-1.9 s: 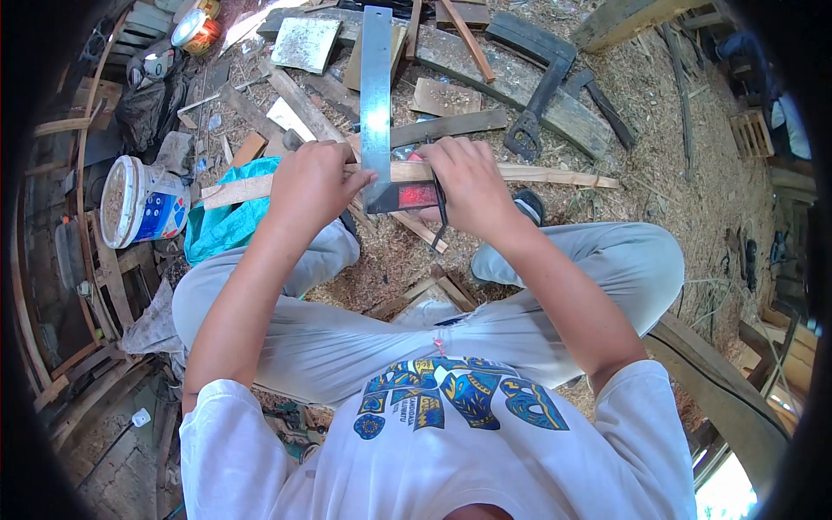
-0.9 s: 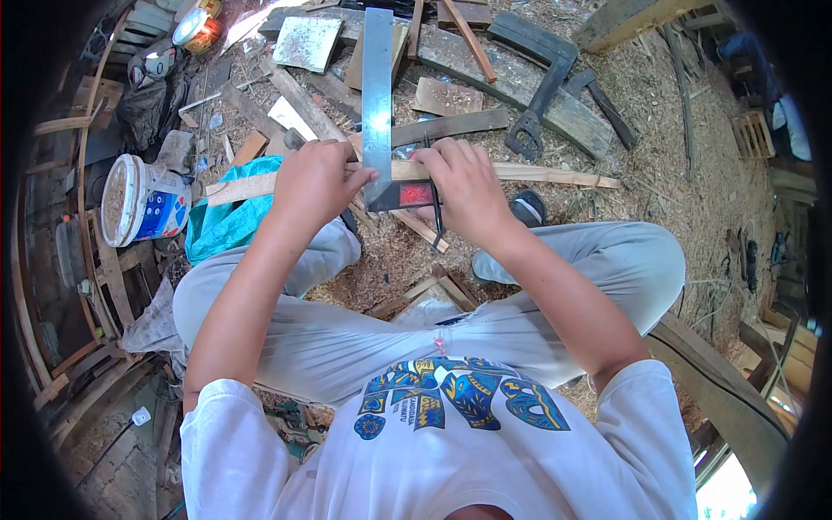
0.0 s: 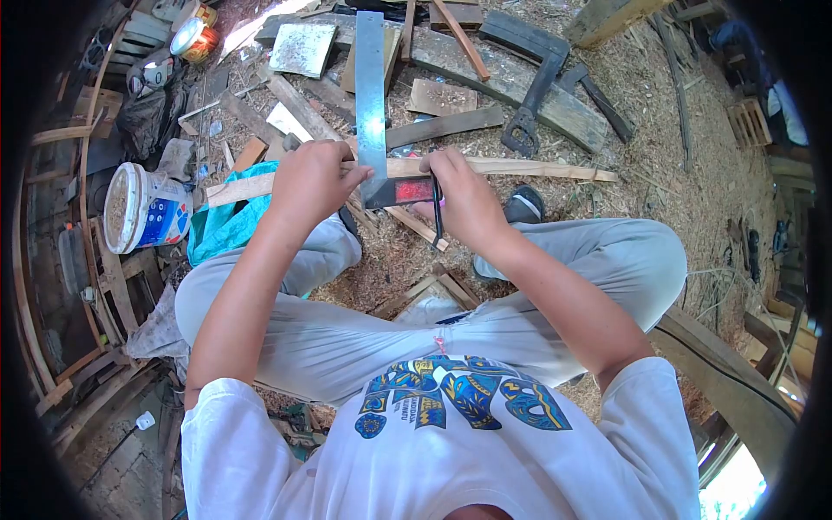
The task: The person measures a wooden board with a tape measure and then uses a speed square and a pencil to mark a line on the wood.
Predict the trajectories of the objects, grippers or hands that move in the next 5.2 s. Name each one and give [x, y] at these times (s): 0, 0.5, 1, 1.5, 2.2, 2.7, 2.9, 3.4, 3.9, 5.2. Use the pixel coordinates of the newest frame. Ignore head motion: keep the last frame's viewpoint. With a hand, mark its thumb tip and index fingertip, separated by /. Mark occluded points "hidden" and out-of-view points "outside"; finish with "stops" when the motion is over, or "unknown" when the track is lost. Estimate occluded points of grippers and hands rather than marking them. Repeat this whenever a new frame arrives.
black pencil: [435, 199] [435, 203] [434, 204] [434, 205] [434, 206] [434, 206] [434, 206] [434, 206] [433, 206] [432, 179]

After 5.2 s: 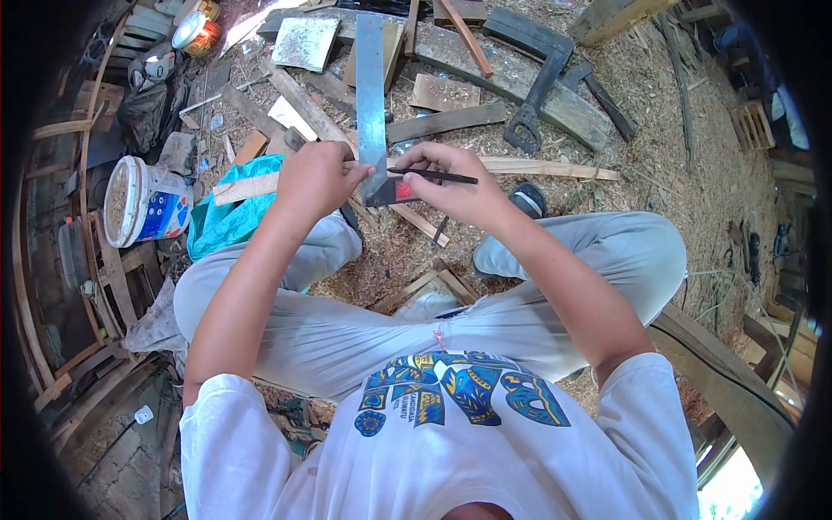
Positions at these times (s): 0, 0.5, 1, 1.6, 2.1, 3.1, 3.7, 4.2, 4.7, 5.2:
black pencil: [434, 174] [440, 136] [433, 141] [425, 150] [425, 152] [418, 188] stops
right hand: [410, 173]/[404, 163] [414, 147]/[416, 148] [410, 156]/[412, 153] [404, 167]/[406, 162] [403, 168]/[406, 161] [402, 199]/[402, 175] [407, 210]/[402, 178] stops

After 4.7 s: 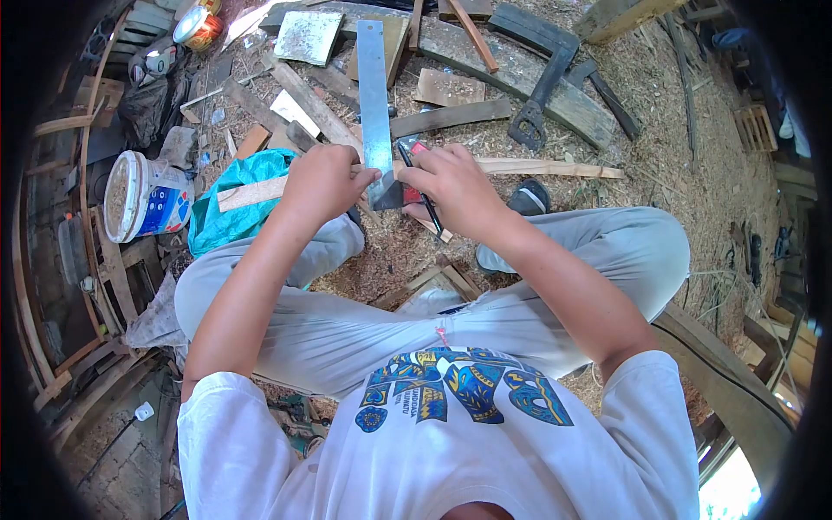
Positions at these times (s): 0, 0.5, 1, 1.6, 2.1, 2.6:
black pencil: [420, 186] [419, 186] [420, 186] [420, 186] [420, 185] [438, 171]
right hand: [412, 207]/[402, 177] [412, 206]/[404, 176] [413, 204]/[407, 178] [413, 204]/[405, 177] [413, 204]/[406, 177] [408, 171]/[402, 153]

